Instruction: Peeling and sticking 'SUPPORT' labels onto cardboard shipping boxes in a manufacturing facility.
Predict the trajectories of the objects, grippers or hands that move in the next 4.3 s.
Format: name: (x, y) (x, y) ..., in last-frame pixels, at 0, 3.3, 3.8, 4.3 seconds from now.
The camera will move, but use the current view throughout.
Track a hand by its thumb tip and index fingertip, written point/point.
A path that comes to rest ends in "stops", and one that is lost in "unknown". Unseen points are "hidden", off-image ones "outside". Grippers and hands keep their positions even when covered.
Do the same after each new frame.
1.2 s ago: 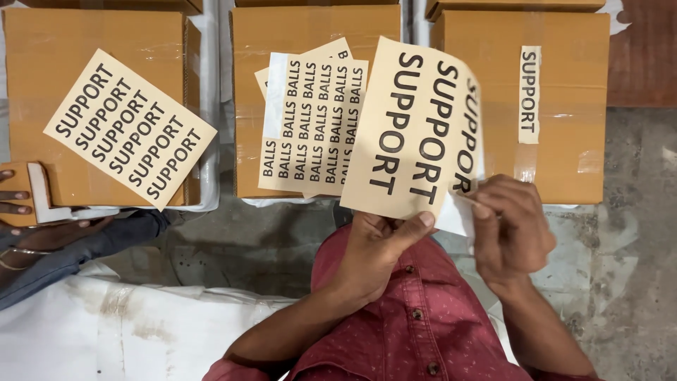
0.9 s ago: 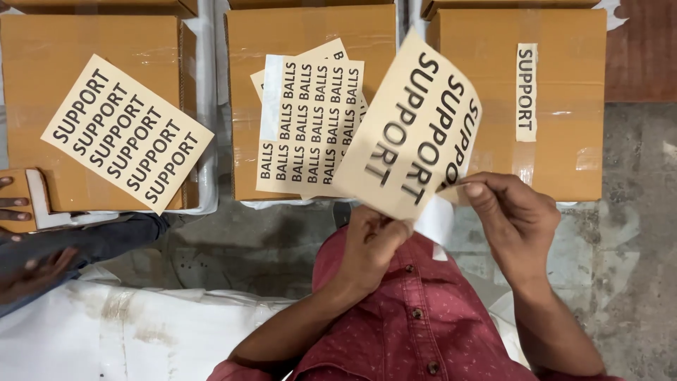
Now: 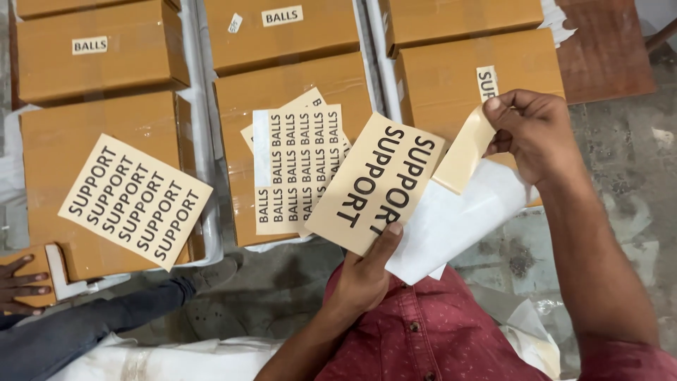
SUPPORT label sheet with white backing: (407, 201) hidden hidden (439, 113)
beige SUPPORT label: (465, 148) outside outside outside
beige SUPPORT label: (405, 182) hidden hidden (433, 109)
right hand: (493, 101)/(486, 110) outside outside (511, 24)/outside

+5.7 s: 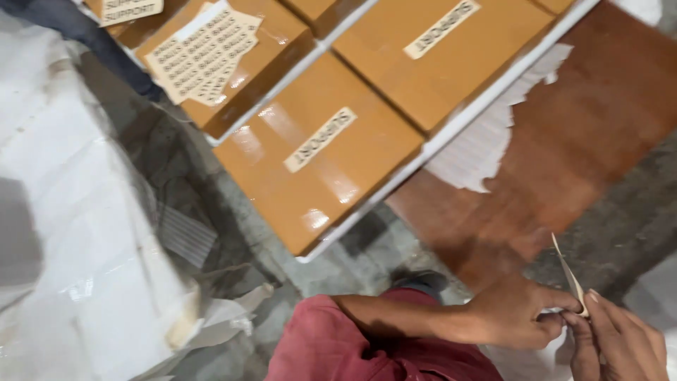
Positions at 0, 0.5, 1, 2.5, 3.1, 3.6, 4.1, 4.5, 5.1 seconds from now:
SUPPORT label sheet with white backing: (571, 280) outside outside outside outside outside outside outside outside
left hand: (555, 322)/(573, 312) outside outside outside outside outside outside outside outside
right hand: (569, 314)/(586, 300) outside outside outside outside outside outside outside outside

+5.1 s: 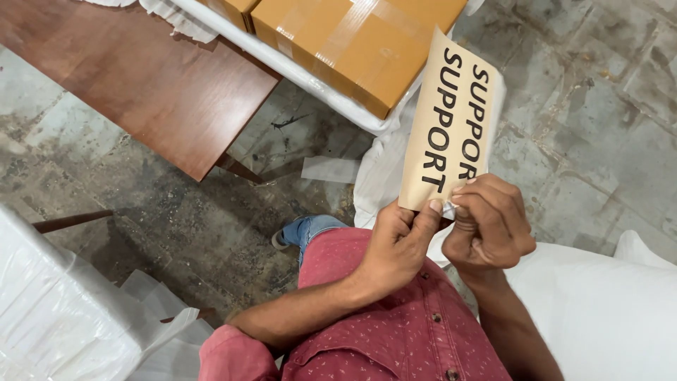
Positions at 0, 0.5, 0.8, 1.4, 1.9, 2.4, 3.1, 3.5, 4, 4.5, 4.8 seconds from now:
SUPPORT label sheet with white backing: (452, 125) (441, 170) (430, 194) (443, 188) (435, 185) (376, 109) (362, 41) (351, 13) outside (386, 7) (378, 16)
beige SUPPORT label: (475, 127) (472, 171) (467, 184) (492, 152) (511, 116) (406, 102) (382, 55) (370, 26) outside (402, 13) (398, 19)
left hand: (439, 205)/(452, 212) (414, 222)/(423, 222) (395, 225)/(399, 229) (390, 233)/(401, 224) (378, 232)/(392, 214) (347, 171)/(353, 152) (322, 83)/(343, 78) (310, 62)/(338, 59) (358, 45)/(368, 32) (384, 60)/(384, 43) (373, 64)/(373, 53)
right hand: (460, 192)/(461, 195) (459, 174)/(463, 172) (482, 150)/(483, 153) (525, 105)/(524, 112) (556, 57)/(558, 64) (436, 124)/(446, 112) (325, 92)/(350, 58) (315, 74)/(349, 3) (363, 48)/(381, 16) (390, 83)/(386, 4) outside

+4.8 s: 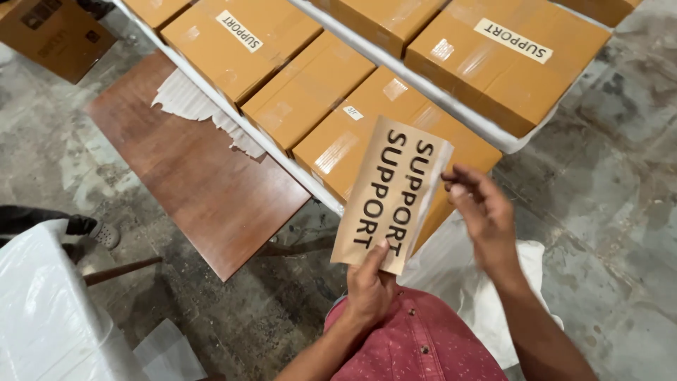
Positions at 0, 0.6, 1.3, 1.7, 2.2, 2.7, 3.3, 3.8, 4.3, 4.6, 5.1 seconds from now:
SUPPORT label sheet with white backing: (391, 196) (384, 216) (427, 209) (433, 213) (395, 218) (367, 204) (379, 197) (403, 269) (419, 259) (407, 261) (411, 263)
beige SUPPORT label: (410, 201) (404, 223) (421, 225) (431, 228) (399, 226) (368, 225) (385, 215) (423, 267) (441, 260) (429, 264) (438, 264)
left hand: (380, 243)/(384, 225) (366, 261)/(367, 235) (457, 249)/(441, 231) (438, 249)/(432, 233) (372, 224)/(374, 218) (397, 237)/(393, 230) (419, 250)/(409, 228) (414, 220)/(439, 202) (430, 207)/(436, 189) (449, 239)/(450, 196) (438, 221)/(444, 205)
right hand: (456, 190)/(456, 167) (450, 193)/(448, 174) (458, 242)/(453, 227) (453, 246)/(445, 233) (433, 227)/(431, 215) (430, 200)/(444, 189) (444, 208)/(447, 206) (453, 227)/(455, 212) (463, 221)/(464, 208) (455, 219)/(458, 203) (457, 231)/(453, 203)

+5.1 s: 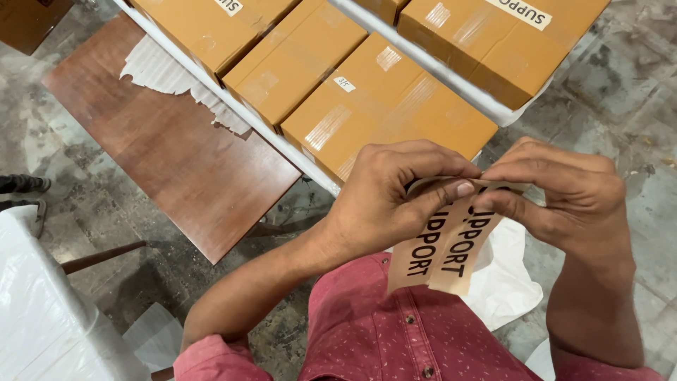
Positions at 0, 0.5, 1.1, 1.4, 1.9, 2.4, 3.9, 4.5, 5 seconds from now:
SUPPORT label sheet with white backing: (436, 238) (443, 244) (435, 227) (425, 202) (422, 181) (425, 177) (414, 207) (401, 209) (384, 201)
beige SUPPORT label: (465, 238) (483, 246) (469, 245) (460, 218) (456, 207) (467, 204) (453, 237) (466, 232) (522, 242)
left hand: (469, 192)/(475, 174) (463, 178)/(468, 173) (449, 199)/(427, 171) (440, 179)/(435, 179) (437, 172)/(429, 178) (443, 166)/(426, 183) (411, 174)/(397, 159) (386, 173)/(372, 158) (357, 178)/(345, 167)
right hand: (483, 203)/(482, 173) (493, 196)/(502, 179) (470, 209)/(475, 194) (466, 186)/(482, 156) (464, 189)/(461, 166) (453, 191)/(459, 173) (439, 237)/(446, 220) (459, 249)/(479, 225) (543, 237)/(556, 229)

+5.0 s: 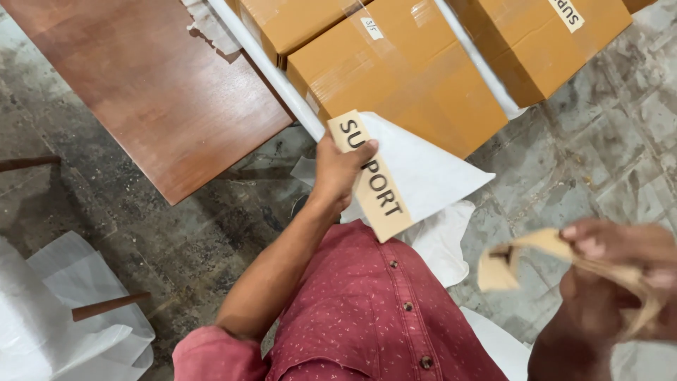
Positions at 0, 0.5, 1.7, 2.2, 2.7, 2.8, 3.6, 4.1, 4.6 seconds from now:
SUPPORT label sheet with white backing: (397, 175) (328, 170) (381, 187) (382, 186) (381, 188) (380, 188) (383, 192) (380, 202) hidden
beige SUPPORT label: (566, 254) (467, 97) (573, 66) (555, 60) (563, 68) (565, 69) (559, 69) (581, 125) (581, 125)
left hand: (375, 143)/(360, 127) (283, 168)/(293, 102) (439, 148)/(454, 113) (451, 148)/(451, 120) (448, 150)/(450, 121) (449, 151)/(450, 122) (453, 153)/(451, 122) (453, 167)/(449, 141) (407, 185)/(403, 151)
right hand: (592, 254)/(608, 249) (459, 111)/(453, 95) (417, 87)/(416, 74) (431, 96)/(414, 66) (430, 99)/(406, 72) (429, 97)/(402, 70) (392, 43)/outside (402, 97)/(394, 54) (370, 84)/(372, 64)

